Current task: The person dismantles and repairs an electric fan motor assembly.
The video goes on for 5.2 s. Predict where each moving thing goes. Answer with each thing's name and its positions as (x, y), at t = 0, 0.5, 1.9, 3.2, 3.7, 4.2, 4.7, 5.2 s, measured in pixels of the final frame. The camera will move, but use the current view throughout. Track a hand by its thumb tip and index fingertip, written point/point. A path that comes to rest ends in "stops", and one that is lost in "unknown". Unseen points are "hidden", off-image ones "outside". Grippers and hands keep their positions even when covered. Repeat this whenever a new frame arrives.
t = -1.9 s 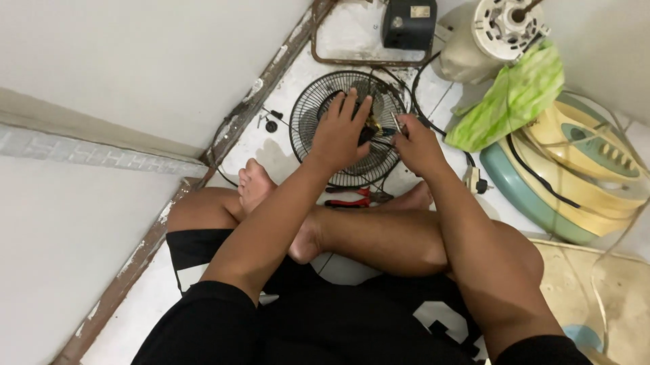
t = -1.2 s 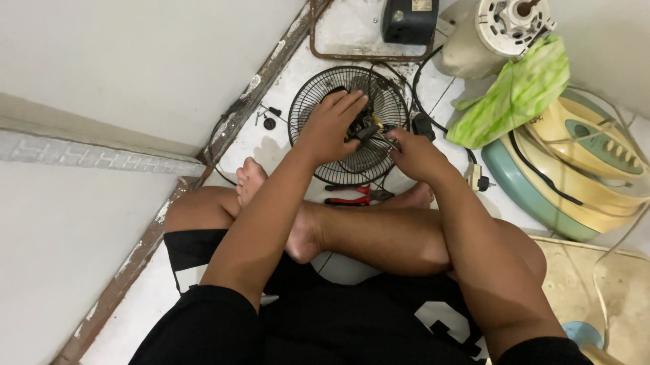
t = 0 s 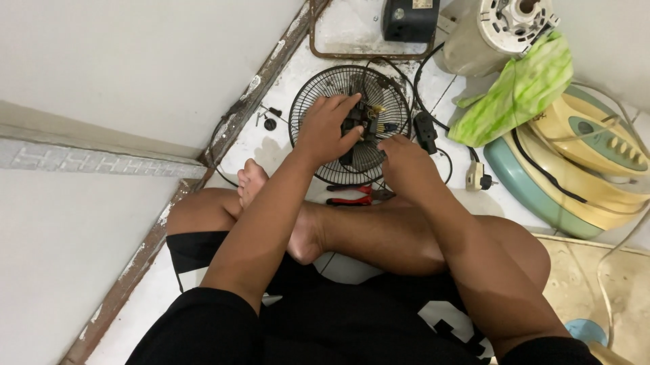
black-handled screwdriver: (380, 148) (375, 146) (383, 122) hidden hidden (380, 126) (382, 119) (384, 112)
right hand: (389, 159)/(381, 148) (382, 161)/(378, 147) (381, 128)/(382, 105) (369, 130)/(376, 108) (378, 129)/(375, 108) (376, 131)/(378, 104) (373, 122)/(377, 110) (376, 117)/(387, 100)

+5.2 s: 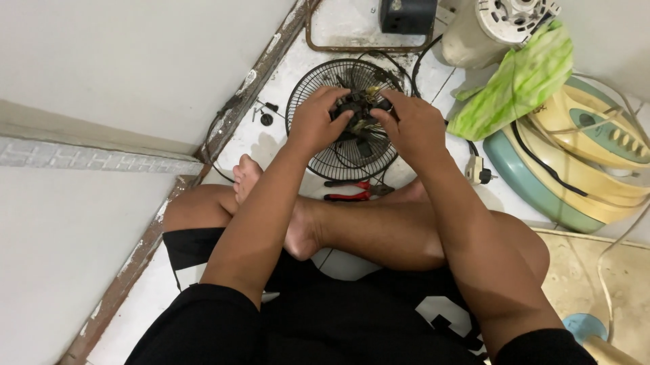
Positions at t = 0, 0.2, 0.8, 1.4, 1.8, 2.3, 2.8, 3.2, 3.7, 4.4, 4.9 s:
black-handled screwdriver: (382, 104) (387, 106) (388, 109) (389, 112) (388, 116) (398, 137) (382, 135) (381, 132) (372, 132) stops
right hand: (374, 109)/(385, 92) (384, 104)/(389, 90) (385, 110)/(389, 83) (383, 116)/(393, 90) (385, 114)/(389, 99) (419, 147)/(421, 142) (385, 143)/(387, 141) (384, 139)/(381, 132) (368, 132)/(383, 138) (368, 134)/(385, 140) (371, 136)/(380, 132)

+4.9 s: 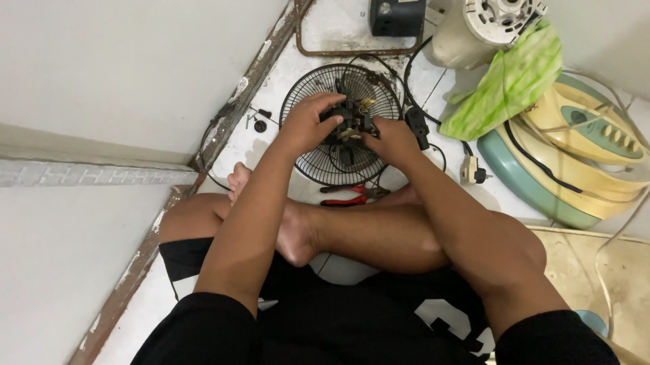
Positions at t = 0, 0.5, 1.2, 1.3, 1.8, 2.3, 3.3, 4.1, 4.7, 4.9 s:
black-handled screwdriver: (369, 132) (364, 133) hidden hidden hidden (370, 132) (382, 161) (389, 114) hidden hidden
left hand: (340, 119)/(344, 96) (342, 120)/(345, 97) (342, 119)/(345, 96) (341, 120)/(344, 97) (340, 120)/(344, 97) (343, 119)/(346, 97) (343, 118)/(344, 102) (335, 146)/(334, 144) (327, 149)/(316, 100) (323, 142)/(318, 111)
right hand: (364, 136)/(373, 132) (362, 134)/(378, 137) (360, 134)/(373, 130) (362, 134)/(373, 130) (361, 132)/(371, 133) (366, 135)/(369, 131) (357, 143)/(357, 139) (382, 121)/(389, 112) (348, 138)/(369, 101) (352, 123)/(371, 93)

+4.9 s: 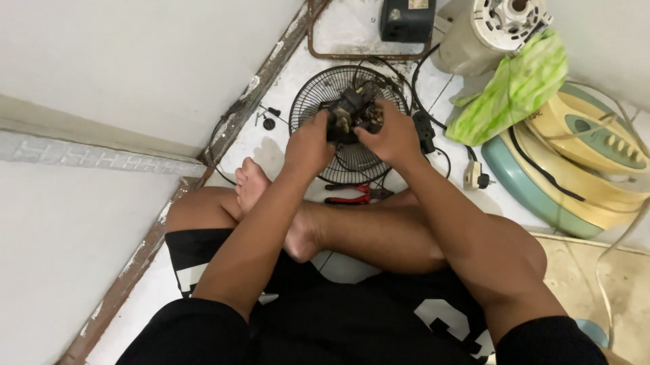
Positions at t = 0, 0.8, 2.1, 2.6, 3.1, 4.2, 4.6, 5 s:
black fan motor assembly: (350, 115) (384, 76) (364, 95) (364, 97) (348, 107) (356, 120) stops
black-handled screwdriver: hidden hidden (439, 119) (388, 148) (422, 129) (370, 138) (364, 139) (365, 140)
round black wire fan grille: (349, 125) (355, 138) stops
left hand: (329, 147)/(325, 117) (299, 135)/(298, 140) (365, 134)/(349, 87) (365, 144)/(344, 94) (347, 131)/(320, 86) (349, 146)/(335, 107) (349, 147)/(335, 109) (348, 150)/(337, 119)
right hand: (358, 131)/(378, 102) (404, 83)/(411, 75) (411, 116)/(432, 87) (379, 149)/(389, 131) (406, 126)/(415, 116) (370, 147)/(361, 135) (378, 146)/(366, 131) (369, 143)/(369, 135)

